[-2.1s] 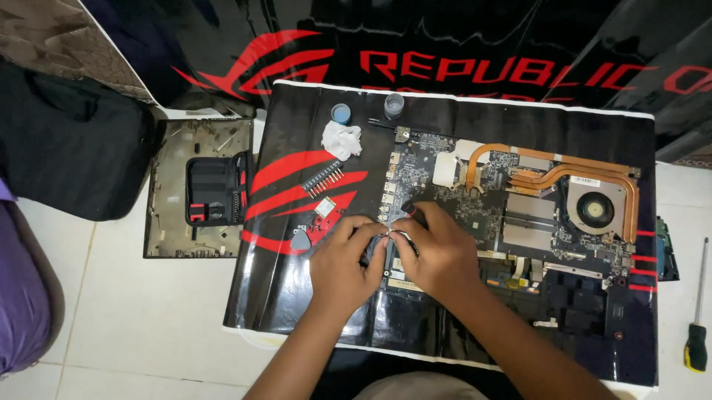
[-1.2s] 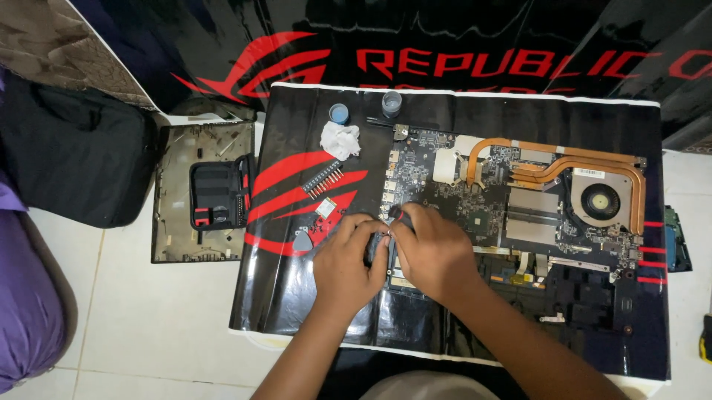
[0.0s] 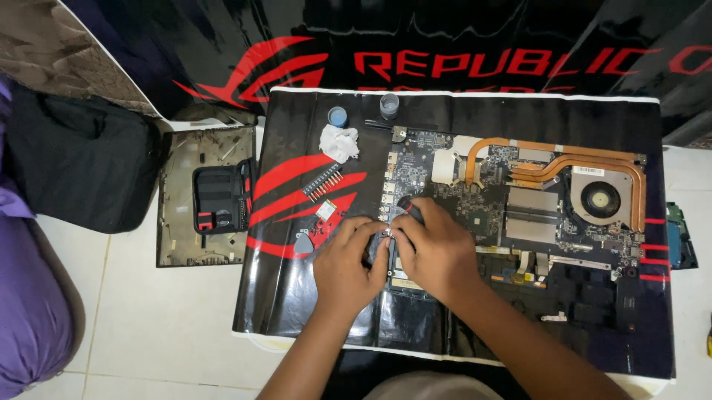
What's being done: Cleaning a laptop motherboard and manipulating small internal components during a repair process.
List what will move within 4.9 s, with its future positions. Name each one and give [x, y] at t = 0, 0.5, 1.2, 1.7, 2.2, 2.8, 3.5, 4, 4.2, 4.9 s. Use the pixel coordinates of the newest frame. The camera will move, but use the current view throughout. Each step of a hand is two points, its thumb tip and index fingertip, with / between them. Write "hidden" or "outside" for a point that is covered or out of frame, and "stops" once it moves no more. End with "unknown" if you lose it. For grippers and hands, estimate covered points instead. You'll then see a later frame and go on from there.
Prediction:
small red and black screwdriver: [405, 209] [442, 298] [417, 308] [423, 298] stops
small green wireless card with white label: [326, 210] [326, 210] [326, 210] [326, 210] [326, 210] [330, 207] [407, 177] [406, 171] [403, 172] [397, 177]
left hand: [387, 241]/[385, 229] [383, 240]/[383, 226] [384, 239]/[384, 225] [383, 240]/[383, 225] [348, 231]/[336, 221] [329, 217]/[315, 209] [408, 184]/[397, 162] [405, 175]/[399, 169] [401, 174]/[398, 168] [401, 182]/[404, 172]
right hand: [395, 224]/[395, 221] [430, 314]/[431, 311] [427, 331]/[414, 311] [431, 325]/[425, 302] [436, 315]/[432, 296] [434, 316]/[433, 298] [437, 319]/[433, 305] [431, 316]/[430, 308] [432, 313]/[429, 303] [440, 316]/[440, 305]

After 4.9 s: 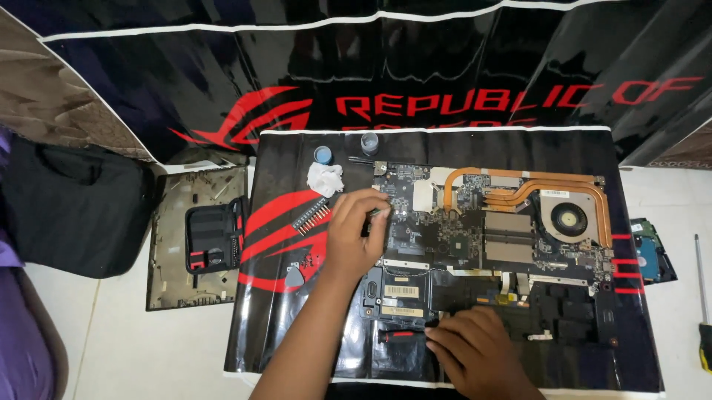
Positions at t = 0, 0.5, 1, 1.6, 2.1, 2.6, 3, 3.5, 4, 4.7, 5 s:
small green wireless card with white label: [379, 210] [377, 205] [321, 217] [311, 213] [332, 212] [371, 226] [377, 217] [387, 216] [414, 223] [421, 227] [425, 223]
crumpled white tissue: [325, 179] [325, 179] [325, 179] [320, 179] [397, 201] [415, 205] [504, 251] [508, 248] [449, 223] [447, 230] [453, 224]
left hand: [383, 214]/[386, 206] [382, 204]/[376, 200] [329, 214]/[327, 215] [312, 209]/[315, 207] [335, 210]/[337, 209] [376, 228]/[375, 227] [383, 218]/[379, 218] [391, 215]/[391, 216] [412, 224]/[414, 216] [417, 232]/[416, 224] [426, 236]/[427, 213]
right hand: [430, 346]/[429, 334] [563, 334]/[573, 321] [415, 205]/[401, 201] [327, 179]/[320, 181] [413, 186]/[395, 181] [397, 214]/[397, 192] [505, 258]/[497, 247] [515, 263]/[498, 250] [441, 226]/[442, 216] [433, 231]/[433, 223] [438, 225]/[436, 219]

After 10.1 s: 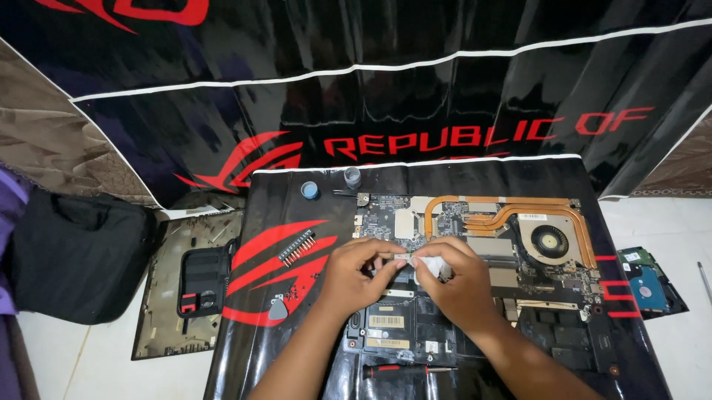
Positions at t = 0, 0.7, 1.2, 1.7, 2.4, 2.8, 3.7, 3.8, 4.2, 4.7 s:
left hand: [399, 265]/[401, 252] [399, 266]/[400, 252] [399, 263]/[400, 250] [402, 269]/[402, 254] [401, 262]/[403, 252] [398, 264]/[400, 253] [393, 254]/[388, 260] [393, 257]/[387, 265] [399, 264]/[387, 272] [399, 273]/[396, 273]
right hand: [419, 268]/[417, 259] [419, 265]/[418, 258] [416, 269]/[415, 262] [420, 265]/[420, 258] [417, 260]/[416, 255] [419, 266]/[417, 257] [426, 263]/[425, 247] [421, 261]/[422, 248] [428, 275]/[426, 263] [424, 276]/[425, 265]

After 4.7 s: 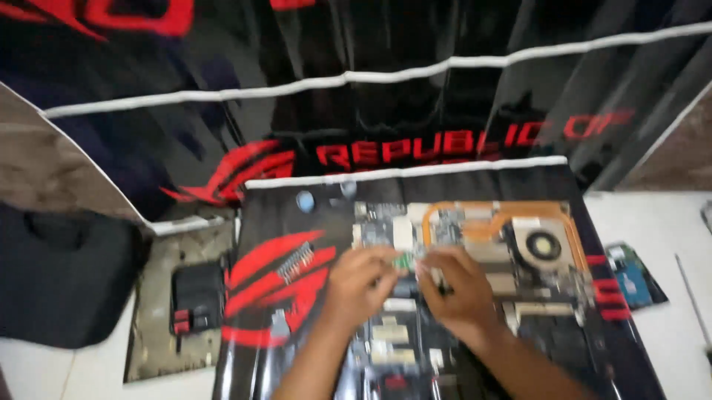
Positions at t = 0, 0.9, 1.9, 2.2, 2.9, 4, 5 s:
small green wireless card with white label: [404, 262] [406, 251] [401, 247] [402, 252] [401, 260] stops
crumpled white tissue: [434, 273] [446, 266] [428, 258] [430, 262] stops
left hand: [398, 272]/[395, 273] [400, 263]/[393, 247] [399, 261]/[396, 259] [403, 262]/[398, 261] [404, 268]/[403, 251] [403, 265]/[401, 254] [399, 263]/[396, 247]

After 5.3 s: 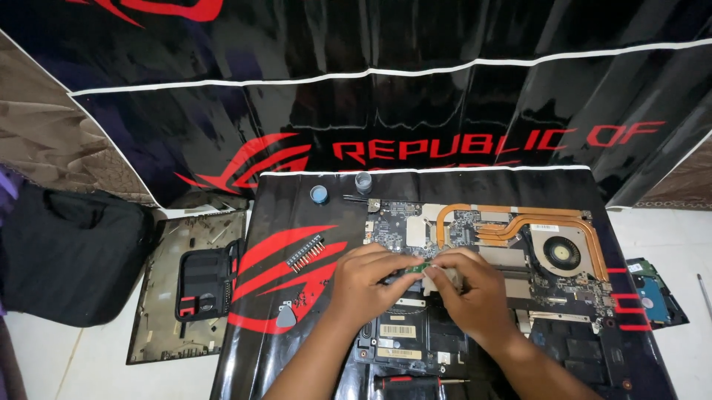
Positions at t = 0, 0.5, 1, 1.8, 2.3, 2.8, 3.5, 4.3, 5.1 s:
crumpled white tissue: [444, 279] [445, 278] [445, 277] [449, 272] [439, 262] stops
right hand: [429, 275]/[432, 267] [431, 274]/[432, 267] [430, 273]/[431, 268] [438, 278]/[442, 260] [443, 287]/[430, 269] [446, 284]/[437, 270] [445, 291]/[430, 273] stops

